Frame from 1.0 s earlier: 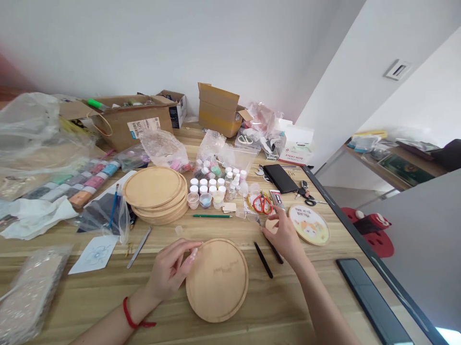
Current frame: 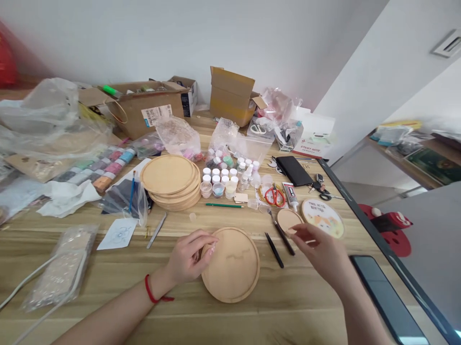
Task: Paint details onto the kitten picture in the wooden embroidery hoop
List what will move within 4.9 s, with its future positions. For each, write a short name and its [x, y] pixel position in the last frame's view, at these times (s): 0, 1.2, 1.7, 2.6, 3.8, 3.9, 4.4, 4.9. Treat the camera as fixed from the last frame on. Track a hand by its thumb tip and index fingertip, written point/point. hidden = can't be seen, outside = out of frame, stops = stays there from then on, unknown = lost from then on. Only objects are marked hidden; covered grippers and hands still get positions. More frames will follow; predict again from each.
black tweezers: [274, 250] [276, 246] [274, 247] [276, 224] hidden hidden hidden hidden
right hand: [291, 234]/[290, 232] [285, 258]/[279, 246] [279, 257]/[270, 240] [272, 222]/[273, 234] [280, 202]/[281, 215] [284, 195]/[286, 211] [274, 175]/[276, 174] [277, 173]/[280, 178]

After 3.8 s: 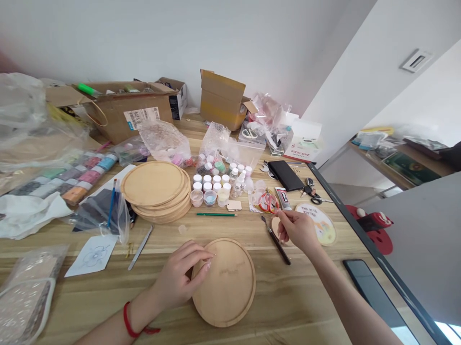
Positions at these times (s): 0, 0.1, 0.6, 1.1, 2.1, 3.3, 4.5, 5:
cartoon sticker sheet: hidden hidden hidden hidden hidden [262, 194] [239, 197] [243, 196]
left hand: [206, 262]/[214, 260] [206, 261]/[214, 260] [205, 259]/[214, 259] [205, 258]/[213, 259] [207, 259]/[214, 260] [207, 260]/[214, 259] [231, 185]/[212, 203] [232, 183]/[218, 203]
right hand: [274, 210]/[275, 224] [278, 203]/[281, 219] [266, 181]/[268, 179] [270, 179]/[273, 183] [258, 214]/[256, 213] [281, 189]/[288, 200] [255, 194]/[257, 206] [261, 190]/[261, 203]

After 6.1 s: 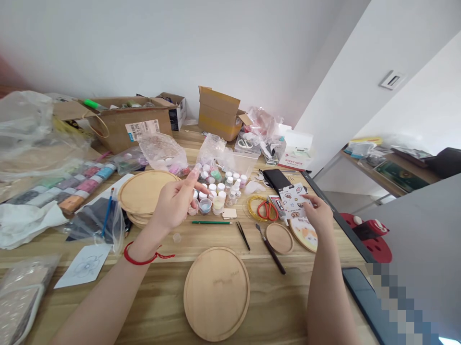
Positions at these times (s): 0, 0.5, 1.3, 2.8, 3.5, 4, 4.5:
cartoon sticker sheet: [295, 201] [287, 199] [274, 195] stops
clear plastic bag with dark sheets and blue pen: [97, 219] [97, 219] [97, 219] [97, 219] [99, 220] [101, 220] [78, 223]
left hand: [199, 170]/[202, 202] [202, 176]/[213, 177] [213, 315]/[224, 257] [169, 210]/[154, 190] unknown

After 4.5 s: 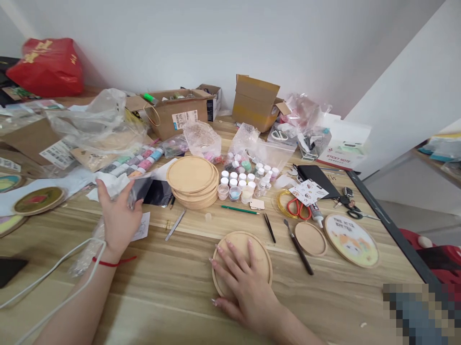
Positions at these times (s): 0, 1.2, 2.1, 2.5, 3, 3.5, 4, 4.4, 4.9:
clear plastic bag with dark sheets and blue pen: [139, 190] [139, 183] [114, 186] [126, 184] [135, 198] stops
dark blue carbon paper sheet: hidden hidden hidden hidden hidden hidden hidden [173, 134] [201, 187]
left hand: [143, 198]/[134, 181] [139, 195]/[137, 193] [97, 191]/[103, 184] [140, 197]/[139, 186] [176, 151]/[172, 146] unknown

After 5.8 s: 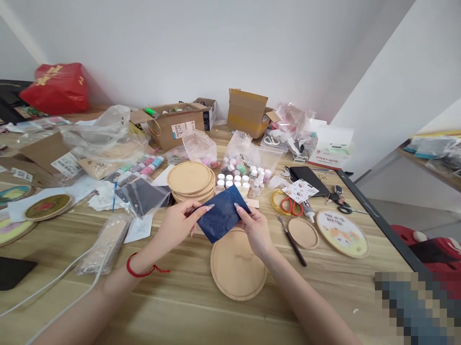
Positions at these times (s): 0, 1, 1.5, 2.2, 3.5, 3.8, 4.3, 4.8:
dark blue carbon paper sheet: [223, 214] [223, 215] [224, 214] [215, 216] [242, 253] stops
left hand: [211, 208]/[207, 213] [211, 205]/[200, 219] [210, 205]/[202, 219] [208, 210]/[195, 223] [229, 284]/[234, 262] [227, 297]/[239, 258] [226, 287]/[236, 254] [226, 288]/[237, 251]
right hand: [237, 207]/[234, 208] [242, 211]/[238, 217] [242, 210]/[239, 219] [273, 206]/[266, 217] [260, 249]/[261, 235] [260, 249]/[262, 234] [261, 247]/[262, 234] [280, 246]/[263, 255]

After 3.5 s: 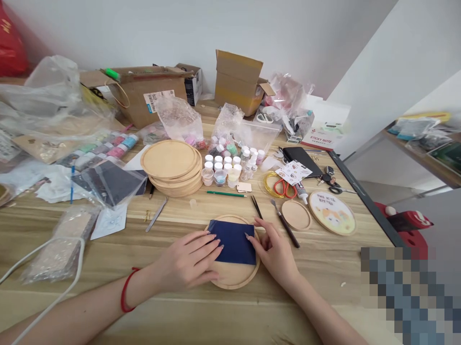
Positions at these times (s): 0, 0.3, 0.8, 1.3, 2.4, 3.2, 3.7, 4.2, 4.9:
dark blue carbon paper sheet: [233, 241] [233, 241] [232, 242] [232, 243] [211, 239] [228, 243] stops
green pencil: [225, 194] [225, 194] [225, 194] [225, 194] [225, 194] [225, 194] [225, 194] [219, 203] [287, 242]
left hand: [219, 276]/[224, 252] [218, 289]/[230, 247] [216, 278]/[226, 244] [216, 280]/[228, 241] [245, 340]/[265, 301] [196, 249]/[206, 240] [193, 247]/[205, 237] [196, 259]/[207, 244] [166, 228]/[174, 225]
right hand: [252, 236]/[253, 221] [253, 235]/[254, 219] [254, 233]/[254, 220] [274, 232]/[256, 242] [207, 220]/[203, 202] [272, 207]/[277, 197] [248, 207]/[242, 199] [242, 204]/[235, 200] [273, 223]/[268, 209]

